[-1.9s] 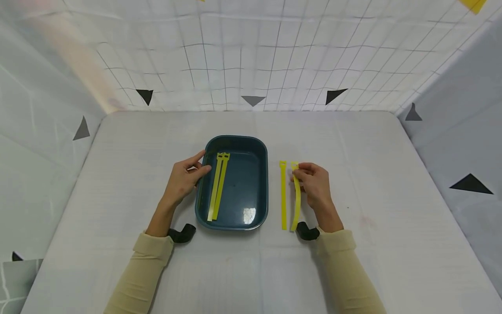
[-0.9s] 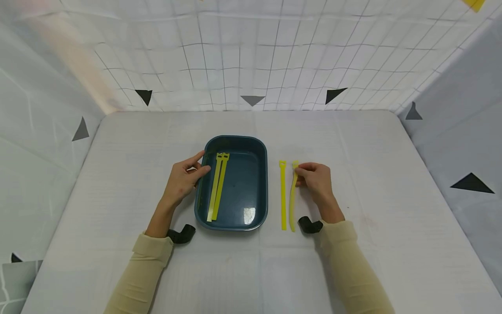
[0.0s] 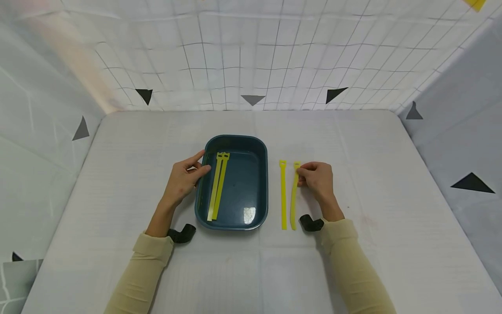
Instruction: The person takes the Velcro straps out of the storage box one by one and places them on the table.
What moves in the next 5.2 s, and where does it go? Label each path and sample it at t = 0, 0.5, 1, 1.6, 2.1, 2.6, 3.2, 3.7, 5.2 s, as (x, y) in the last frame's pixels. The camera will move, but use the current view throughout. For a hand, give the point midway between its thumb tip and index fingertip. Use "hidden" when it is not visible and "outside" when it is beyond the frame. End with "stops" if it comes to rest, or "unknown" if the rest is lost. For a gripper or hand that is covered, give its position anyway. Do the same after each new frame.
right hand: (303, 169) (304, 168) (304, 168) (308, 165) (306, 160) (304, 156) (298, 151) (290, 146) (272, 141)

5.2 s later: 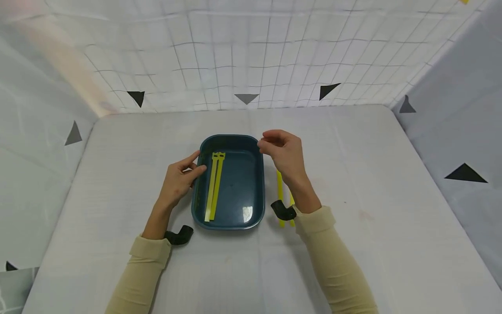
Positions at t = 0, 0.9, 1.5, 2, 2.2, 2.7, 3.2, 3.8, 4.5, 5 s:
right hand: (265, 139) (254, 139) (247, 140) (242, 141) (238, 141) (232, 144) (227, 148) (228, 150) (229, 152) (227, 155)

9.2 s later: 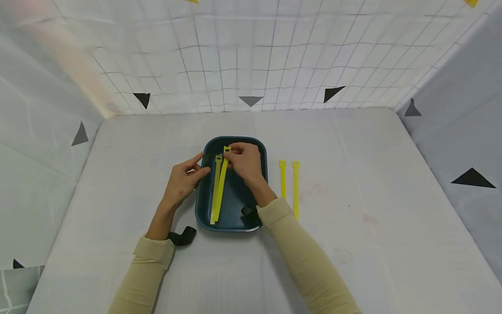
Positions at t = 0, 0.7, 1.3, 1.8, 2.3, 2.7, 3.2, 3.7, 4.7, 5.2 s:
yellow Velcro strap: (222, 184) (224, 181) (229, 181) (233, 179) (236, 179) (239, 178) (244, 178) (251, 178) (262, 181) (269, 184)
right hand: (231, 150) (233, 145) (237, 144) (241, 142) (243, 142) (246, 141) (251, 141) (258, 141) (268, 143) (275, 146)

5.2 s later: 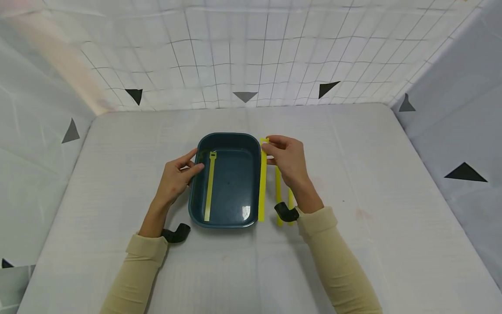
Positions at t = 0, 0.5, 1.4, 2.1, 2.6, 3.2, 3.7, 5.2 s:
yellow Velcro strap: (263, 180) (269, 183) (283, 186) (290, 187) (297, 189) (303, 193) (304, 195) (301, 192)
right hand: (269, 141) (274, 144) (288, 148) (295, 151) (300, 153) (307, 155) (310, 158) (309, 160)

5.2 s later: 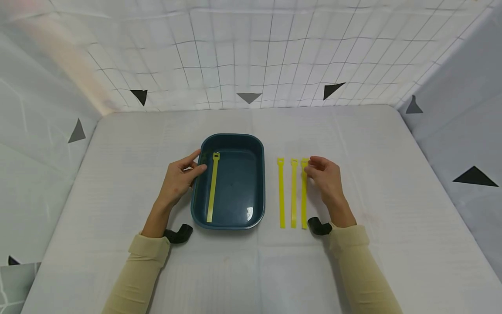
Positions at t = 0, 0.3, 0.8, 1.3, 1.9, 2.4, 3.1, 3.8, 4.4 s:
right hand: (313, 162) (313, 162) (311, 162) (311, 158) (310, 153) (305, 150) (303, 149) (296, 150) (292, 148)

